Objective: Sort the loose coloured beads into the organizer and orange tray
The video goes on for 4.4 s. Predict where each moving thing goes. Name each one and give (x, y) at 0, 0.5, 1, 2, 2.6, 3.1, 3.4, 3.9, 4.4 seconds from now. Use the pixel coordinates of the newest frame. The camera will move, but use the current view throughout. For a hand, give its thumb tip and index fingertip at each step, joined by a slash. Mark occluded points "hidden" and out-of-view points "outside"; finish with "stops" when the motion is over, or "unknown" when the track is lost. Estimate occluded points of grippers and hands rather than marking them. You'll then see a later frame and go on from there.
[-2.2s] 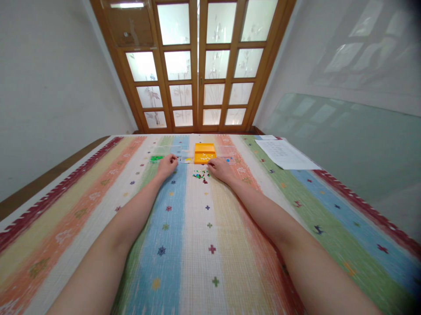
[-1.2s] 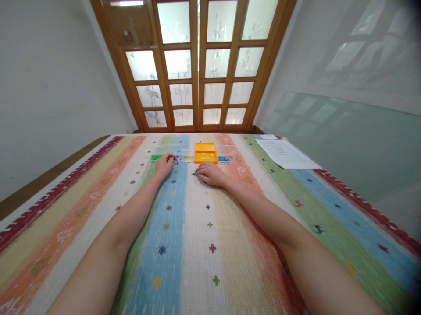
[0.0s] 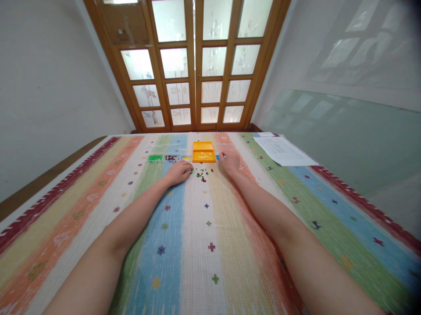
small green bead: hidden hidden hidden hidden (190, 168) (159, 154) (154, 155) (153, 154) hidden
left hand: (190, 172)/(195, 172) (187, 168)/(192, 168) (158, 157)/(162, 155) (191, 173)/(193, 173) (190, 170)/(191, 170) (160, 156)/(162, 154) (155, 156)/(156, 154) (156, 157)/(156, 153) (174, 161)/(177, 159)
right hand: (222, 155)/(221, 158) (220, 155)/(219, 158) (216, 157)/(215, 160) (201, 168)/(199, 170) (201, 167)/(201, 170) (202, 167)/(201, 170) (202, 167)/(201, 170) (197, 172)/(194, 173) (195, 175)/(190, 175)

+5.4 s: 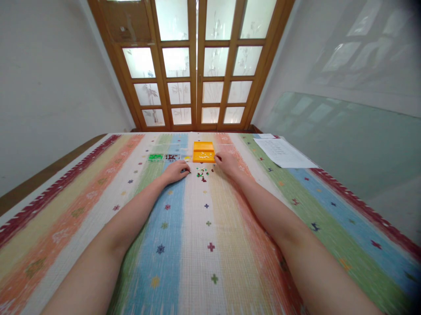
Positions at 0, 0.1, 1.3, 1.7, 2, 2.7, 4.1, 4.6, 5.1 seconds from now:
small green bead: (189, 172) (189, 172) (190, 172) (171, 156) (152, 153) hidden hidden hidden hidden
left hand: (189, 172)/(190, 173) (189, 173)/(190, 174) (187, 171)/(189, 172) (170, 158)/(171, 157) (156, 155)/(156, 152) (189, 174)/(191, 175) (192, 171)/(196, 170) (193, 173)/(197, 174) (191, 171)/(192, 172)
right hand: (217, 158)/(216, 161) (216, 161)/(216, 163) (220, 158)/(217, 156) (215, 160)/(212, 160) (213, 162)/(210, 163) (210, 164)/(207, 164) stops

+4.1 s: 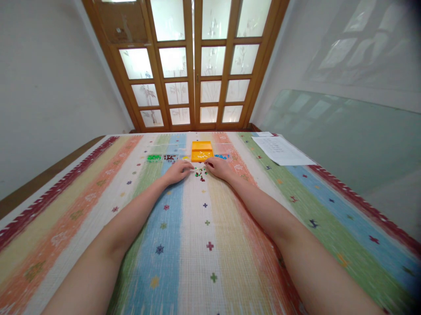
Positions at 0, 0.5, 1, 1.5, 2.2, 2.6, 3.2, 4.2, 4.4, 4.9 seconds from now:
small dark red bead: hidden (193, 171) (191, 169) (178, 158) hidden hidden hidden hidden hidden hidden
small green bead: hidden hidden hidden hidden (195, 174) (194, 175) (159, 152) hidden hidden hidden
left hand: (190, 171)/(195, 170) (191, 173)/(196, 174) (189, 171)/(191, 172) (179, 160)/(180, 160) (192, 173)/(195, 173) (193, 176)/(194, 177) (161, 155)/(162, 154) (190, 171)/(193, 171) stops
right hand: (207, 164)/(205, 165) (207, 165)/(204, 166) (207, 165)/(204, 166) (207, 165)/(204, 166) (207, 165)/(204, 166) (207, 165)/(204, 166) (207, 165)/(204, 166) (199, 171)/(197, 172) (200, 172)/(197, 173) (205, 162)/(201, 160)

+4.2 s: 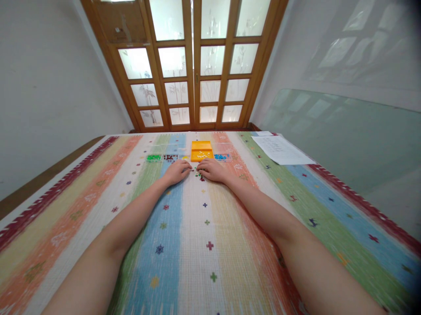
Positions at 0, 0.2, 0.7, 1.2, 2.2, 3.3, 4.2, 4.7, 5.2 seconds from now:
left hand: (189, 171)/(193, 170) (190, 171)/(194, 172) (191, 172)/(195, 172) (192, 173)/(197, 173) (192, 173)/(197, 172) (194, 174)/(199, 171) (194, 172)/(199, 171) (172, 155)/(177, 152) (160, 156)/(163, 155)
right hand: (199, 171)/(196, 172) (199, 171)/(196, 173) (205, 162)/(201, 160) stops

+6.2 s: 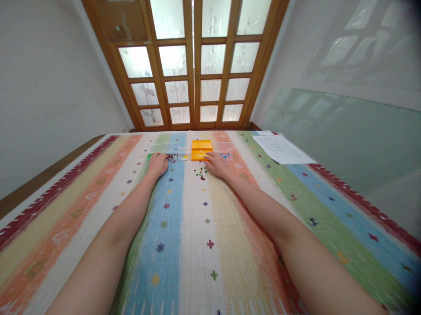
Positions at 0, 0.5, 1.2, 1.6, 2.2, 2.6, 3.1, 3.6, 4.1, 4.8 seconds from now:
left hand: (166, 160)/(169, 158) (166, 160)/(170, 158) (166, 160)/(170, 157) (167, 160)/(170, 160) (157, 155)/(161, 153) (157, 155)/(159, 152) (190, 168)/(194, 168) (194, 172)/(199, 175) (176, 158)/(181, 157) (173, 159)/(177, 157)
right hand: (206, 161)/(203, 159) (206, 161)/(203, 160) (206, 161)/(203, 161) (205, 162)/(203, 162) (206, 162)/(203, 161) (206, 162)/(204, 162) (207, 170)/(207, 171) (206, 168)/(206, 170) (207, 168)/(206, 170) (203, 167)/(200, 166)

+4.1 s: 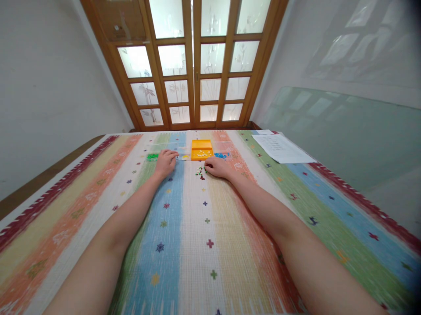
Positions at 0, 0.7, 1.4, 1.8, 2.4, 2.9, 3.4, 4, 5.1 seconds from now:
small white bead: hidden hidden (203, 167) (203, 166) (208, 157) (210, 153) hidden hidden hidden
left hand: (176, 158)/(181, 157) (173, 159)/(177, 157) (176, 161)/(180, 159) (178, 162)/(181, 160) (179, 162)/(182, 161) (180, 163)/(183, 161) (183, 164)/(186, 163) (194, 173)/(198, 174) (194, 174)/(197, 175)
right hand: (207, 167)/(206, 170) (203, 167)/(200, 166) (206, 168)/(202, 168) (205, 167)/(204, 168) (210, 159)/(207, 159) (212, 156)/(208, 151) (209, 162)/(207, 164) (207, 170)/(205, 171) (205, 169)/(203, 168)

